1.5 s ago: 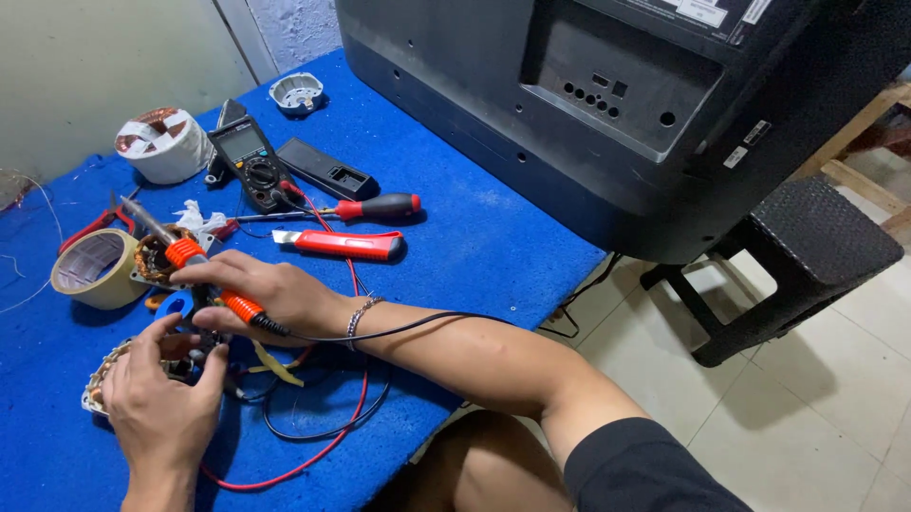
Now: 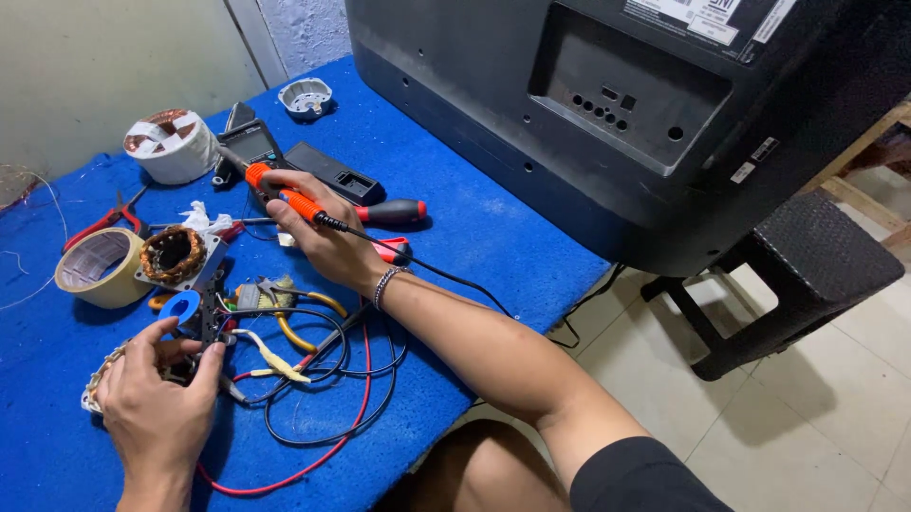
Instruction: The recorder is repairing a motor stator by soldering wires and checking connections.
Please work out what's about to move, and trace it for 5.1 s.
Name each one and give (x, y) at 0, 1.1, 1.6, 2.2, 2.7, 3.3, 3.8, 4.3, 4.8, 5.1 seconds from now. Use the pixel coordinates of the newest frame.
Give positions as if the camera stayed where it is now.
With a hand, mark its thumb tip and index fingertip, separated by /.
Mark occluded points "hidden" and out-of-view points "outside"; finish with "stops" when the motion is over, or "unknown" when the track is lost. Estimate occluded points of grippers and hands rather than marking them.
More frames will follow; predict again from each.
orange soldering iron: (285, 195) (289, 191) (335, 93) (344, 118) (352, 130) stops
black switch block with colored buttons and wires: (209, 316) (210, 315) (213, 316) (207, 314) (205, 319) (235, 285) (230, 304) (225, 305) (226, 313) (221, 288)
copper-wound motor stator in metal housing: (125, 381) (126, 378) (90, 392) (50, 401) (46, 422) (139, 377) (124, 380) (144, 367) (135, 373) (120, 384)
left hand: (217, 347)/(175, 335) (218, 347)/(178, 329) (227, 348)/(195, 330) (221, 344)/(190, 329) (206, 351)/(177, 336) (198, 337)/(169, 325) (202, 342)/(180, 317) (203, 348)/(164, 330) (183, 363)/(99, 346) (189, 370)/(102, 352)
right hand: (272, 206)/(271, 172) (276, 200)/(273, 171) (327, 86)/(324, 76) (354, 98)/(331, 118) (249, 290)/(208, 271) (264, 284)/(245, 259) (256, 295)/(232, 268) (246, 298)/(238, 273) (251, 303)/(243, 278) (247, 283)/(244, 267)

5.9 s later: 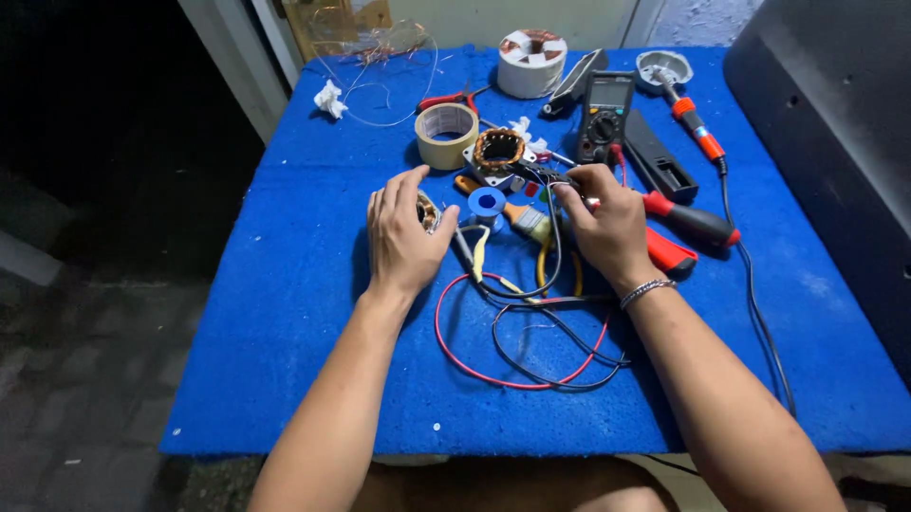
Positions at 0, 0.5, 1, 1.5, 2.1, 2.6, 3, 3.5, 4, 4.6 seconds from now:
black switch block with colored buttons and wires: (544, 176) (547, 178) (545, 181) (512, 207) (506, 225) (506, 202) (525, 203) (501, 199) stops
copper-wound motor stator in metal housing: (423, 215) (423, 214) (420, 216) (397, 220) stops
left hand: (456, 211)/(429, 171) (452, 218)/(430, 187) (447, 200)/(442, 203) (456, 209)/(451, 212) (474, 228)/(469, 227) (445, 202)/(435, 186) (484, 220)/(471, 179) (488, 222)/(467, 190) (492, 229)/(474, 181) (496, 232)/(476, 187)
right hand: (558, 187)/(570, 176) (565, 186)/(574, 168) (565, 186)/(570, 160) (532, 216)/(541, 208) (526, 233)/(533, 212) (535, 215)/(545, 207) (558, 203)/(547, 198) (524, 234)/(529, 182) (537, 225)/(543, 179) (517, 229)/(541, 174)

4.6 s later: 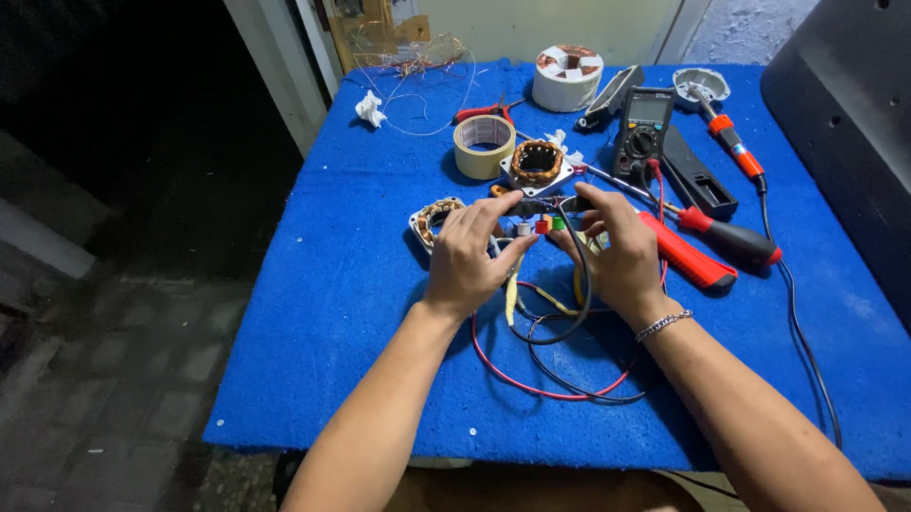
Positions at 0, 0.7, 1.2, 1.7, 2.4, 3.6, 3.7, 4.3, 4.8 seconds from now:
black switch block with colored buttons and wires: (544, 210) (544, 213) (546, 226) (543, 226) (547, 218) (509, 189) (498, 183) (464, 190) (461, 203)
left hand: (534, 239)/(517, 194) (538, 244)/(522, 200) (527, 237)/(517, 189) (541, 239)/(535, 219) (541, 232)/(536, 220) (514, 210)/(514, 191) (499, 198)/(507, 188) (448, 177)/(475, 186) (472, 189)/(472, 179)
right hand: (553, 238)/(581, 185) (557, 241)/(577, 185) (545, 253)/(553, 208) (547, 247)/(551, 216) (553, 230)/(556, 215) (602, 210)/(601, 197) (593, 220)/(594, 209) (610, 231)/(621, 217) (560, 156)/(558, 142)

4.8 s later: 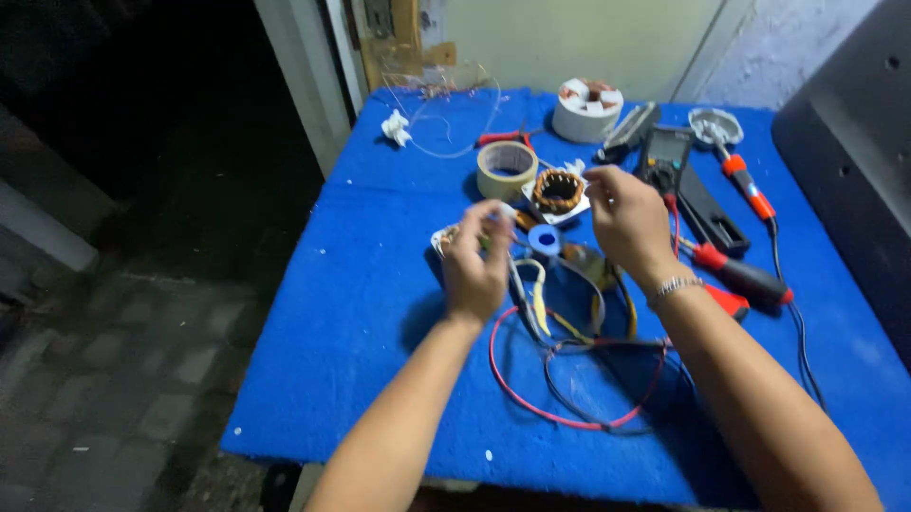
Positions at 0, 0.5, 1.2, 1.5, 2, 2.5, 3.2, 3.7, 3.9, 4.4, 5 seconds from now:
black switch block with colored buttons and wires: (491, 232) (519, 247) (527, 228) (518, 205) (512, 208) (509, 212) (513, 209) (523, 218) (526, 212) stops
red-handled needle-nose pliers: (511, 137) (514, 139) (730, 112) (671, 158) (650, 197) (555, 247) (576, 231) (578, 247) stops
left hand: (503, 220)/(503, 210) (538, 243)/(519, 222) (534, 219)/(531, 212) (515, 186)/(534, 201) (493, 184)/(517, 192) (494, 183)/(513, 201) (507, 186)/(513, 201) (527, 199)/(520, 216) (542, 206)/(530, 214) (545, 217)/(534, 197) (544, 211)/(531, 202)
right hand: (588, 191)/(586, 178) (535, 154)/(539, 151) (753, 138)/(750, 127) (681, 181)/(669, 185) (660, 204)/(637, 212) (561, 248)/(551, 264) (581, 257)/(592, 249) (570, 261)/(592, 263) (575, 262)/(591, 269) (571, 257)/(583, 280) (572, 258)/(577, 273)

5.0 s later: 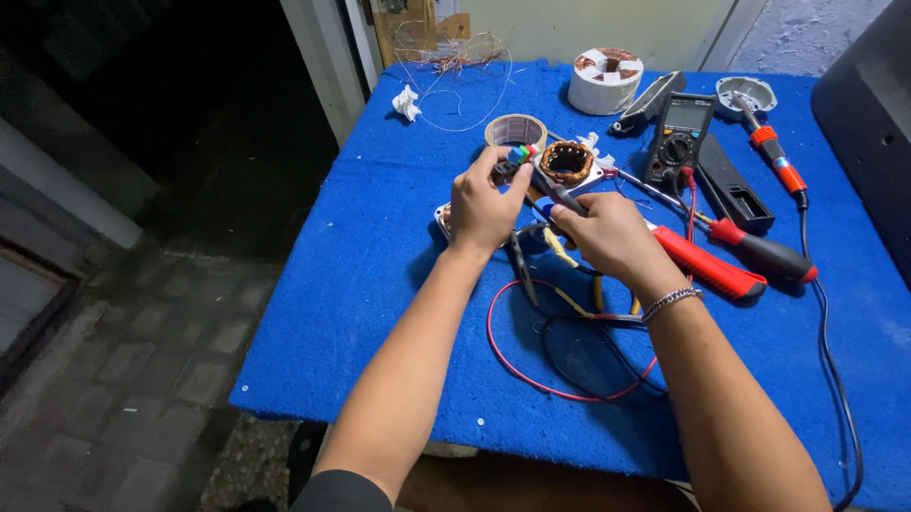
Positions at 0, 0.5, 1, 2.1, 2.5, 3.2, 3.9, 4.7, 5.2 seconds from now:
black switch block with colored buttons and wires: (514, 161) (506, 158) (500, 157) (511, 163) (492, 156) (488, 155) (482, 156) (488, 159) (490, 159)
red-handled needle-nose pliers: (564, 198) (555, 189) (546, 194) (570, 196) (557, 193) (554, 192) (560, 192) (553, 194) (551, 193)
left hand: (527, 163)/(515, 154) (518, 155)/(507, 163) (514, 156)/(502, 164) (524, 163)/(515, 167) (507, 154)/(496, 166) (501, 152)/(489, 164) (497, 150)/(485, 164) (502, 154)/(489, 167) (505, 155)/(491, 167)
right hand: (556, 210)/(564, 227) (551, 213)/(571, 221) (543, 220)/(566, 223) (565, 218)/(584, 223) (557, 217)/(581, 222) (556, 216)/(579, 220) (560, 215)/(583, 216) (553, 218)/(575, 222) (553, 217)/(575, 221)

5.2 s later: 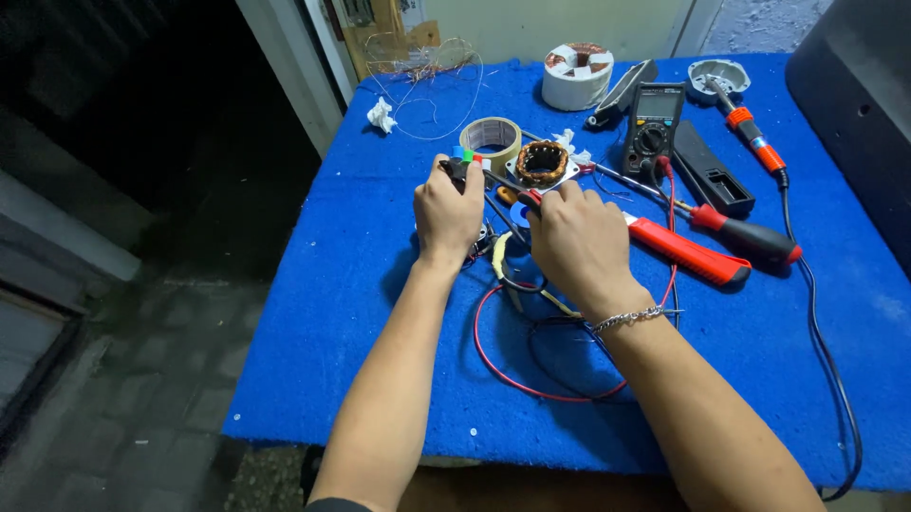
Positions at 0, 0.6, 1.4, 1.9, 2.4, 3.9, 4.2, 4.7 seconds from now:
red-handled needle-nose pliers: (524, 195) (527, 197) (527, 194) (513, 204) (518, 197) (523, 201) (507, 206) (521, 199)
right hand: (528, 218)/(551, 220) (534, 223)/(554, 219) (531, 220)/(554, 219) (524, 231)/(534, 230) (521, 223)/(538, 224) (528, 224)/(548, 223) (520, 238)/(527, 231) (525, 219)/(543, 219)

